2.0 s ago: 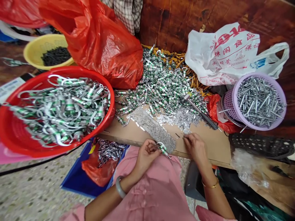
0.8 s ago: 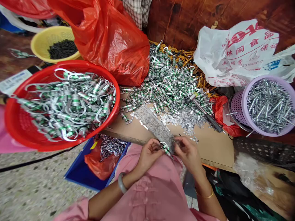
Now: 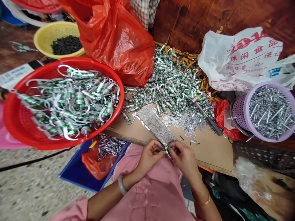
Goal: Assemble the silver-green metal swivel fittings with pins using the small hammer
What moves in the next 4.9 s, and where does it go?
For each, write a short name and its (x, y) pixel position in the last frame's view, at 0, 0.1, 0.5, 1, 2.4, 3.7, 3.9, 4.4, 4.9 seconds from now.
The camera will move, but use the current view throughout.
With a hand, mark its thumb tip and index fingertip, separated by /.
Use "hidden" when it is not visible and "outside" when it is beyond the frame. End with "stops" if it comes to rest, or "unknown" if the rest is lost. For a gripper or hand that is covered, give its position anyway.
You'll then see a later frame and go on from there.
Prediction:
small hammer with dark handle: (206, 116) (206, 116) (210, 117) (201, 154) (209, 129) stops
silver-green swivel fitting: (166, 150) (166, 150) (167, 151) (166, 150) (166, 154) (171, 160) (171, 158) (168, 151) (167, 151)
left hand: (167, 152)/(161, 149) (166, 151)/(160, 148) (165, 152)/(159, 148) (166, 151)/(159, 148) (167, 154)/(166, 155) (171, 164)/(166, 155) (172, 160)/(164, 152) (169, 154)/(160, 146) (168, 154)/(160, 146)
right hand: (172, 147)/(169, 148) (180, 136)/(178, 135) (198, 109)/(197, 108) (191, 152)/(186, 144) (169, 156)/(168, 155) (173, 158)/(171, 162) (175, 155)/(174, 160) (187, 136)/(185, 134) (173, 148)/(168, 148)

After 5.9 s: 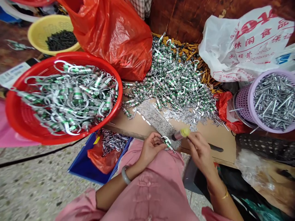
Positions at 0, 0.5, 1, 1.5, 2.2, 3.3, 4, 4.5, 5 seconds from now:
small hammer with dark handle: (200, 142) (214, 122) (211, 118) stops
silver-green swivel fitting: (168, 143) (167, 144) (172, 149) (170, 147) (166, 149) (171, 153) (173, 150) (170, 145) (168, 144)
left hand: (169, 145)/(161, 139) (167, 144)/(166, 138) (169, 147)/(170, 145) (167, 146)/(169, 146) (166, 149)/(168, 150) (168, 154)/(171, 156) (174, 156)/(167, 146) (169, 147)/(161, 139) (169, 148)/(162, 139)
right hand: (189, 140)/(183, 133) (205, 116)/(201, 111) (191, 133)/(189, 133) (180, 140)/(178, 139) (168, 149)/(167, 150) (176, 153)/(173, 150) (177, 150)/(177, 155) (193, 128)/(193, 127) (170, 140)/(166, 141)

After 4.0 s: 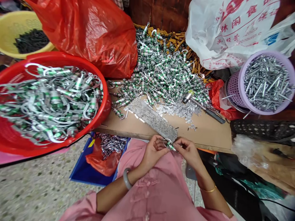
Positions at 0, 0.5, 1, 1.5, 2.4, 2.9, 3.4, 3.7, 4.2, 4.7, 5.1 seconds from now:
small hammer with dark handle: (204, 108) (204, 108) (204, 108) (204, 108) (209, 108) (193, 150) (202, 106) (208, 105) (207, 108) stops
silver-green swivel fitting: (170, 145) (165, 141) (163, 140) (163, 139) (163, 140) (164, 140) hidden hidden hidden hidden hidden
left hand: (171, 150)/(163, 142) (165, 143)/(156, 136) (165, 143)/(157, 136) (164, 142)/(156, 136) (165, 143)/(156, 136) (165, 143)/(157, 136) (145, 112)/(148, 109) (157, 97)/(159, 99) (164, 124)/(167, 123) (160, 128)/(166, 124) (160, 129)/(164, 131)
right hand: (173, 145)/(174, 149) (188, 121)/(188, 120) (165, 136)/(162, 137) (191, 110)/(189, 109) (197, 100)/(196, 97) (181, 144)/(173, 137) (195, 105)/(195, 100) (197, 93)/(195, 90) (186, 121)/(184, 121) (181, 129)/(179, 130) (174, 130)/(172, 131)

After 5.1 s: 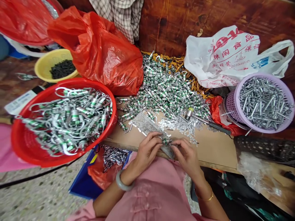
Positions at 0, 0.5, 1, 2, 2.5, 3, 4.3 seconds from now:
silver-green swivel fitting: (165, 141) (161, 147) (162, 148) (166, 151) (168, 169) (170, 160) (163, 153)
left hand: (160, 143)/(164, 145) (160, 149)/(161, 149) (160, 149)/(161, 149) (162, 152)/(164, 152) (167, 161)/(166, 164) (170, 160)/(161, 154) (162, 154)/(155, 149)
right hand: (174, 145)/(172, 146) (165, 148)/(164, 149) (166, 148)/(164, 149) (167, 152)/(164, 150) (168, 162)/(169, 167) (176, 155)/(177, 160) (193, 123)/(192, 122)

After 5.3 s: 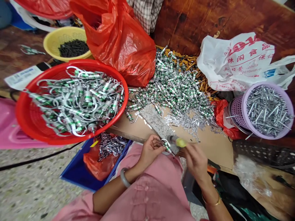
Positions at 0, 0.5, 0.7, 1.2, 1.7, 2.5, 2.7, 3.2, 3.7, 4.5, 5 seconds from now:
small hammer with dark handle: (196, 155) (212, 126) stops
silver-green swivel fitting: (167, 146) (173, 147) (175, 149) (172, 150) (171, 152) (174, 156) (173, 154) (170, 148) stops
left hand: (167, 147)/(160, 141) (168, 147)/(171, 148) (169, 146)/(172, 148) (170, 150)/(170, 151) (169, 148)/(168, 150) (174, 158)/(168, 149) (173, 154)/(166, 147) (170, 149)/(163, 144) stops
right hand: (189, 148)/(185, 141) (202, 132)/(200, 133) (198, 139)/(196, 139) (177, 149)/(174, 148) (172, 154)/(172, 150) (175, 154)/(175, 160) (178, 151)/(178, 157) (200, 143)/(199, 143) (176, 144)/(172, 144) (174, 145)/(172, 145) (179, 152)/(176, 145)

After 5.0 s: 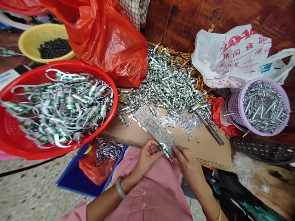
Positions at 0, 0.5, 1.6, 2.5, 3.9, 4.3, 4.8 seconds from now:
small hammer with dark handle: (207, 125) (207, 125) (208, 125) (203, 150) (209, 131) stops
silver-green swivel fitting: (165, 152) (166, 152) (166, 151) (165, 152) (165, 158) (163, 159) (167, 157)
left hand: (165, 153)/(158, 148) (165, 153)/(158, 148) (165, 152)/(157, 147) (165, 152)/(157, 147) (165, 158)/(163, 159) (164, 159)/(163, 158) (164, 154)/(163, 156)
right hand: (175, 155)/(172, 148) (176, 149)/(171, 146) (199, 120)/(199, 116) (190, 140)/(185, 134) (169, 155)/(165, 155) (166, 159)/(166, 164) (168, 158)/(166, 156)

